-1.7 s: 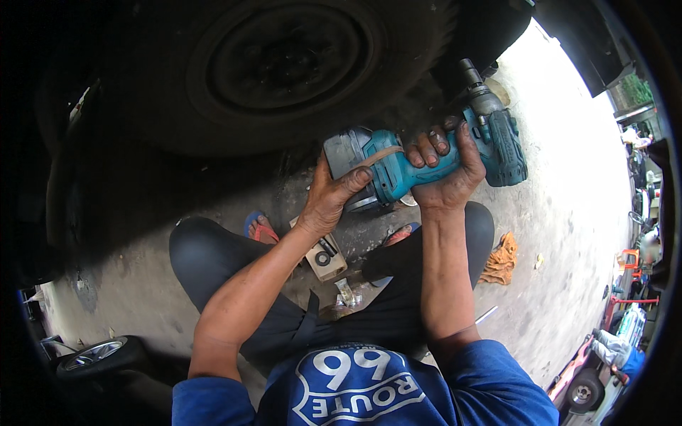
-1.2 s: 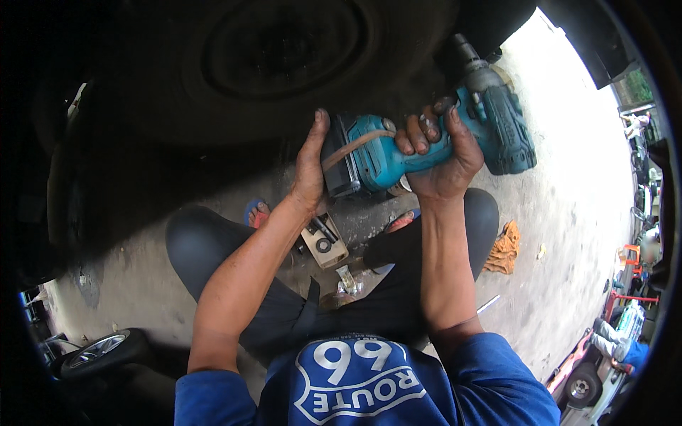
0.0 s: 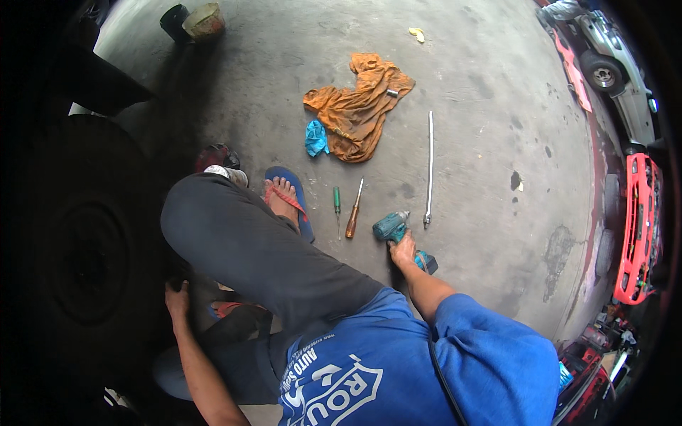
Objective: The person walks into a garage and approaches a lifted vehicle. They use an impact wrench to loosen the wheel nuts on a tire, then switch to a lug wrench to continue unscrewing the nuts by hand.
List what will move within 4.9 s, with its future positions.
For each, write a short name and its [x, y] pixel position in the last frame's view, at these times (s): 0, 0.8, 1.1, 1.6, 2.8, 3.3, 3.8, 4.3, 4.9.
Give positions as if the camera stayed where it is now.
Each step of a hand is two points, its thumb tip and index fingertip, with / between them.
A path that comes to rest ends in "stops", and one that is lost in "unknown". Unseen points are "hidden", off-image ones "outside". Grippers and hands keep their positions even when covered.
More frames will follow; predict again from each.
teal cordless impact wrench: [403, 241] [364, 238] [364, 238] [364, 238] hidden hidden hidden hidden hidden
long steel lug wrench (breaker bar): [430, 170] [430, 170] [430, 170] [416, 164] [73, 384] [117, 315] [139, 335] [135, 306] [131, 293]
dark impact socket: [176, 284] [205, 308] [207, 291] hidden hidden [243, 311] stops
short chrome socket: [392, 93] [403, 101] hidden hidden hidden [135, 310] [117, 282] [124, 285] [127, 271]
orange rag: [357, 109] [357, 109] [341, 105] [342, 128] stops
left hand: [184, 282]/[172, 279] [209, 305]/[200, 304] [213, 290]/[204, 288] [211, 297]/[204, 287] [94, 392]/[49, 323] [67, 365]/[66, 331] [117, 287]/[129, 279] [134, 286]/[139, 272] [126, 280]/[133, 267]
right hand: [391, 243]/[409, 230] [404, 105]/[412, 97] [394, 113]/[400, 103] [434, 162]/[438, 159] [82, 229]/[83, 240] [120, 291]/[121, 285] [116, 285]/[120, 277] [127, 277]/[125, 270] [132, 276]/[130, 269]

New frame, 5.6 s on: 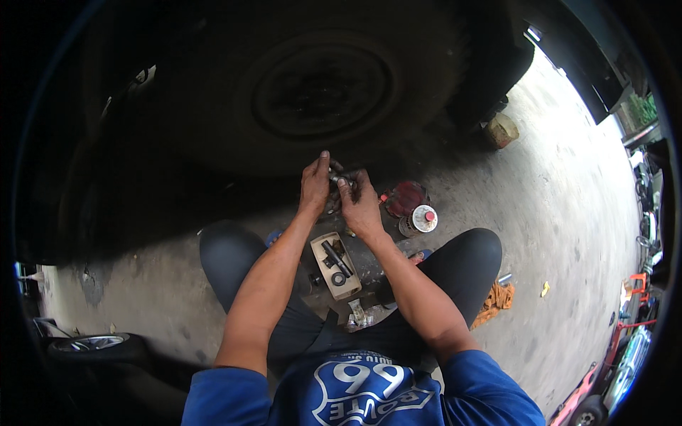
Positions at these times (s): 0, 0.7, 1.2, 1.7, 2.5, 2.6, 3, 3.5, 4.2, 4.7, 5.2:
long steel lug wrench (breaker bar): [332, 192] [328, 186] [324, 195] [299, 176] [424, 63] [407, 58] [330, 64] [313, 114] [406, 54] [397, 53] [437, 106]
short chrome socket: [343, 178] [330, 167] [326, 169] [260, 129] hidden hidden hidden hidden hidden hidden hidden
left hand: [328, 152]/[337, 168] [352, 175]/[330, 155] [351, 185]/[332, 159] [287, 118]/[270, 124] [361, 102]/[367, 99] [358, 106]/[363, 103] [361, 111]/[369, 107] [356, 108]/[361, 104] [357, 104]/[361, 100] [351, 102]/[359, 100] [357, 108]/[359, 105]
right hand: [342, 180]/[347, 179] [343, 187]/[338, 172] [338, 201]/[333, 189] [322, 220]/[336, 194] [478, 14]/[464, 1] outside [268, 17]/[260, 16] [206, 115]/[188, 121] [426, 2]/outside [438, 3]/outside [518, 95]/[518, 85]

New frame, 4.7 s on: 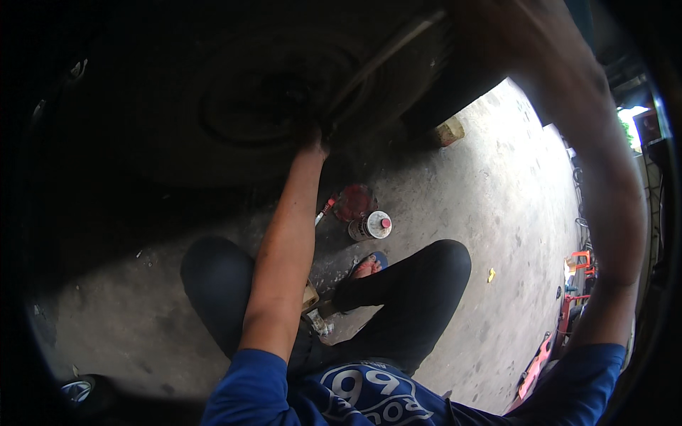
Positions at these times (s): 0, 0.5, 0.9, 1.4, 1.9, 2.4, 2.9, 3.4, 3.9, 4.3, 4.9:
long steel lug wrench (breaker bar): [382, 59] [402, 113] [379, 155] [392, 75] [397, 57] [368, 155] [377, 79] [358, 71] [407, 69] [399, 122] [362, 121]
left hand: [307, 103]/[316, 101] [313, 111]/[313, 106] [317, 112]/[310, 108] [313, 108]/[316, 100] [310, 107]/[312, 98] [313, 113]/[311, 109] [311, 107]/[315, 99] [309, 108]/[312, 98] [305, 102]/[309, 97] [308, 108]/[315, 104] [132, 162]/[137, 158]
right hand: [473, 27]/[446, 0] [485, 108]/[485, 98] [420, 179]/[426, 180] [482, 34]/[468, 9] outside [421, 173]/[414, 173] [435, 10]/outside [337, 2]/outside [514, 17]/[518, 5] [484, 118]/[486, 118] [424, 125]/[433, 124]

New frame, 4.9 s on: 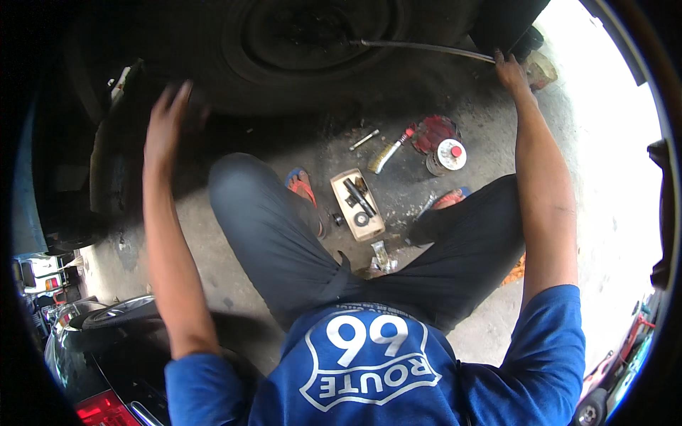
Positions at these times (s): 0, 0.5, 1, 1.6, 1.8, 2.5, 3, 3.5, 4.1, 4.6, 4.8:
long steel lug wrench (breaker bar): [432, 48] [458, 55] [456, 67] [437, 50] [424, 49] [410, 87] outside outside outside [427, 92] [427, 89]
short chrome socket: [350, 43] [391, 49] [392, 63] [359, 47] [349, 49] hidden hidden hidden hidden hidden hidden
left hand: [185, 92]/[196, 91] [313, 296]/[316, 300] [303, 295]/[305, 299] [165, 132]/[171, 122] [354, 42]/[347, 52] [359, 41]/[358, 43] [361, 35]/[371, 31] [365, 36]/[375, 32] [357, 34]/[368, 32] [374, 45]/[369, 40] [371, 39]/[369, 34]
right hand: [497, 49]/[510, 51] [510, 54]/[517, 64] [513, 67]/[517, 78] [497, 70]/[505, 53] [484, 64]/[488, 60] [441, 113]/[448, 114] outside [228, 24]/[209, 25] outside [450, 115]/[460, 109] [453, 122]/[461, 120]

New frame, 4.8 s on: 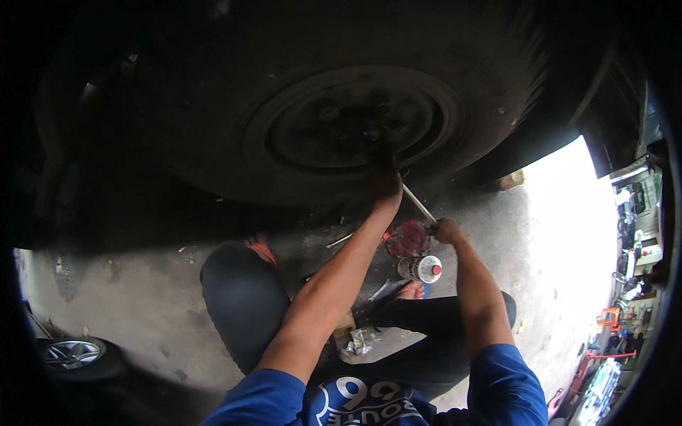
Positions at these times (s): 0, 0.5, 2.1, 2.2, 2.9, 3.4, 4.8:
long steel lug wrench (breaker bar): [419, 204] [493, 154] [465, 191] [472, 187] [466, 142] [456, 102] [494, 139]
left hand: [392, 154]/[387, 144] [388, 146]/[391, 137] [379, 159]/[377, 151] [378, 158]/[377, 150] [386, 143]/[387, 132] stops
right hand: [429, 231]/[435, 227] [578, 145]/[573, 132] [526, 215]/[528, 211] [543, 206]/[544, 204] [387, 78]/[356, 67] [530, 59]/[525, 38] [591, 126]/[594, 99]

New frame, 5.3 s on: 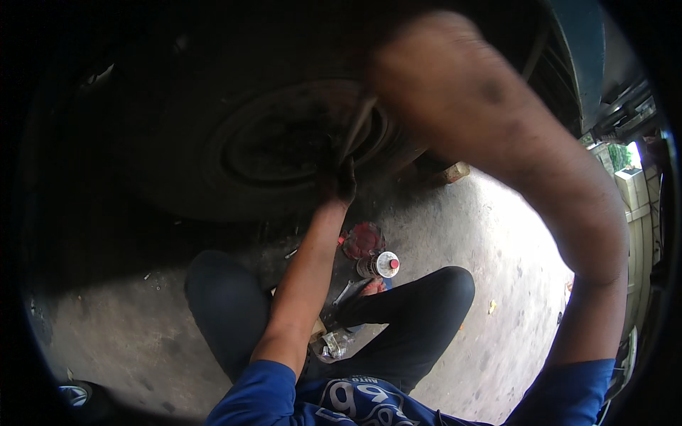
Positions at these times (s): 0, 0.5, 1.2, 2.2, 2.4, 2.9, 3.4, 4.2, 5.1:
long steel lug wrench (breaker bar): [358, 122] [391, 174] [425, 161] [397, 110] [407, 123] [375, 194] [427, 162] hidden [359, 196]
left hand: [326, 150]/[327, 139] [328, 160]/[328, 152] [330, 156]/[336, 150] [331, 149]/[332, 144] [326, 152]/[331, 149] [330, 163]/[325, 149] [326, 154]/[329, 145] [331, 151]/[329, 139] [328, 160]/[326, 152]
right hand: [420, 61]/[401, 45] [441, 173]/[447, 163] [505, 153]/[506, 145] [433, 57]/[427, 52] [488, 88]/[489, 89] [404, 217]/[408, 214] [510, 159]/[508, 151] [347, 122]/[335, 118] [383, 211]/[383, 210]

